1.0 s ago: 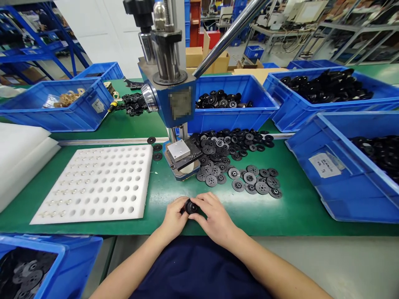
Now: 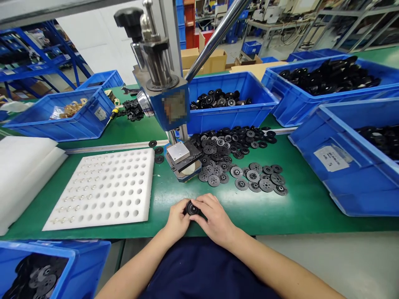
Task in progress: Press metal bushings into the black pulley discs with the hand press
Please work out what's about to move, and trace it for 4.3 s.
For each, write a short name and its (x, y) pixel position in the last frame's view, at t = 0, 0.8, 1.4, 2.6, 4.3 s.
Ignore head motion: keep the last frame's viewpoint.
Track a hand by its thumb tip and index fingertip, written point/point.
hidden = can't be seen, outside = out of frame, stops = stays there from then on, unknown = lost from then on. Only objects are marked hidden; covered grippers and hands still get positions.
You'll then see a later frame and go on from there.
press lever with red knob: (217, 38) (217, 38) (217, 38) (320, 9) (249, 123)
gray-black disc on metal cylinder: (190, 208) (171, 143) (174, 142) (177, 138) (177, 139)
small black pulley disc: (193, 209) (175, 149) (177, 148) hidden hidden
left hand: (191, 209)/(193, 209) (176, 142)/(172, 140) (179, 143)/(176, 139) (185, 141)/(183, 137) (184, 141)/(184, 138)
right hand: (191, 213)/(187, 200) (231, 143)/(225, 137) unknown

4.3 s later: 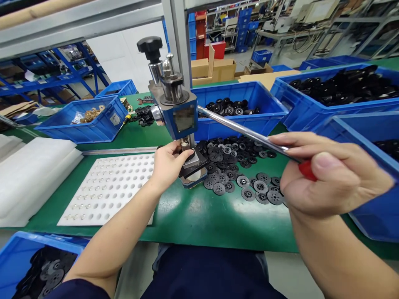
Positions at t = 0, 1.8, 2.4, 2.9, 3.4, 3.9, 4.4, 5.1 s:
press lever with red knob: (256, 138) hidden (221, 69) stops
gray-black disc on metal cylinder: (186, 148) (186, 148) (189, 185) (187, 220) (190, 226) (189, 225) (190, 227) (179, 207)
small black pulley disc: hidden hidden (191, 185) (190, 222) (194, 227) (191, 225) (192, 228) (186, 209)
left hand: (192, 150)/(192, 147) (193, 151)/(185, 148) (183, 176)/(181, 176) (185, 217)/(189, 218) (186, 222)/(190, 216) (187, 220)/(190, 223) (187, 222)/(189, 223) (177, 209)/(179, 203)

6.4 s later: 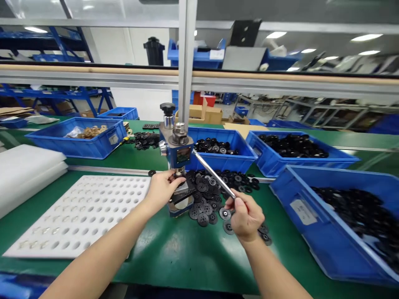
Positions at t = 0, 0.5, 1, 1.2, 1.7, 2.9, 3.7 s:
press lever with red knob: (215, 176) (225, 120) stops
gray-black disc on metal cylinder: (179, 175) (193, 218) (221, 162) hidden hidden hidden hidden
small black pulley disc: hidden (200, 217) (227, 162) hidden hidden hidden hidden
left hand: (184, 177)/(177, 182) (192, 223)/(193, 214) (169, 254)/(172, 239) (171, 252)/(173, 239) (187, 252)/(181, 228) (165, 238)/(157, 223) (165, 239)/(158, 222)
right hand: (238, 199)/(232, 191) (200, 232)/(201, 199) (220, 172)/(220, 163) (220, 159)/(225, 152) (209, 199)/(211, 192) (212, 199)/(212, 193) (213, 199)/(213, 194)

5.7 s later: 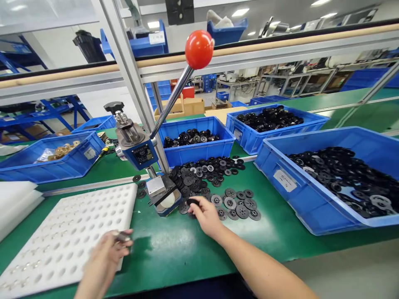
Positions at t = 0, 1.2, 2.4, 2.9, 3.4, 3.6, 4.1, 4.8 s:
metal cylindrical bushing: (123, 238) (164, 223) (163, 226) (166, 226) hidden hidden hidden hidden
gray-black perforated pulley disc: (193, 202) (165, 221) (163, 225) (166, 225) (169, 229) (168, 231) (168, 232) (168, 228)
small black pulley disc: hidden hidden (180, 230) (180, 229) (172, 225) (171, 231) (170, 232) (170, 225)
left hand: (116, 235)/(115, 236) (168, 226)/(168, 225) (168, 227)/(167, 224) (170, 230)/(170, 235) (170, 231)/(173, 230) (170, 233)/(175, 228) (170, 233)/(175, 231) (168, 237)/(165, 236)
right hand: (193, 203)/(192, 198) (194, 200)/(190, 190) (180, 237)/(178, 226) (177, 238)/(176, 222) (170, 230)/(169, 218) (168, 238)/(166, 226) (166, 236)/(165, 228) (169, 230)/(167, 212)

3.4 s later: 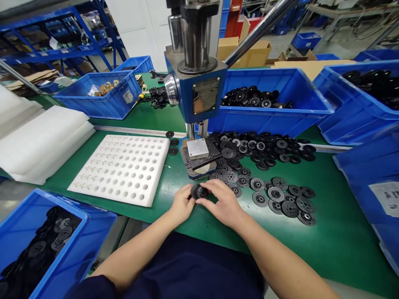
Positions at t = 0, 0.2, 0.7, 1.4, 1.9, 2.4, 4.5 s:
press lever with red knob: (259, 32) (259, 32) (259, 32) (259, 32) (259, 32) (259, 32) (307, 125)
metal cylindrical bushing: hidden hidden hidden hidden (180, 140) (196, 131) (196, 135)
gray-black perforated pulley disc: (196, 192) (196, 194) (196, 195) (197, 192) (186, 141) (197, 139) (197, 141)
small black pulley disc: (203, 192) (199, 195) (198, 196) (200, 190) (189, 143) hidden hidden
left hand: (197, 194)/(201, 195) (196, 195)/(202, 193) (197, 196)/(202, 196) (194, 198)/(191, 196) (185, 139)/(176, 136) (209, 139)/(202, 135) (204, 140)/(205, 139)
right hand: (200, 196)/(200, 184) (196, 200)/(196, 189) (195, 199)/(194, 191) (200, 196)/(200, 179) (218, 180)/(216, 186) (292, 116)/(274, 121) outside

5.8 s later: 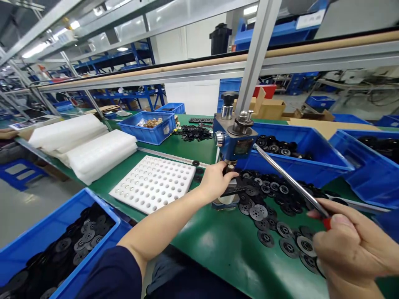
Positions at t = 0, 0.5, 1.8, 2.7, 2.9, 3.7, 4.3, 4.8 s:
press lever with red knob: (293, 183) hidden (379, 89) stops
metal cylindrical bushing: (230, 167) (231, 167) (217, 222) (217, 238) (211, 233) (216, 235) (221, 242) (218, 175)
gray-black perforated pulley disc: (229, 171) (231, 172) (216, 222) (220, 239) (218, 240) (216, 234) (221, 242) (223, 181)
small black pulley disc: hidden hidden (218, 222) (222, 241) (220, 241) (218, 235) (223, 242) (225, 182)
left hand: (236, 172)/(232, 171) (235, 173)/(231, 171) (212, 213)/(215, 220) (216, 231)/(219, 232) (214, 233)/(216, 230) (215, 227)/(216, 235) (219, 236)/(222, 248) (225, 183)/(218, 181)

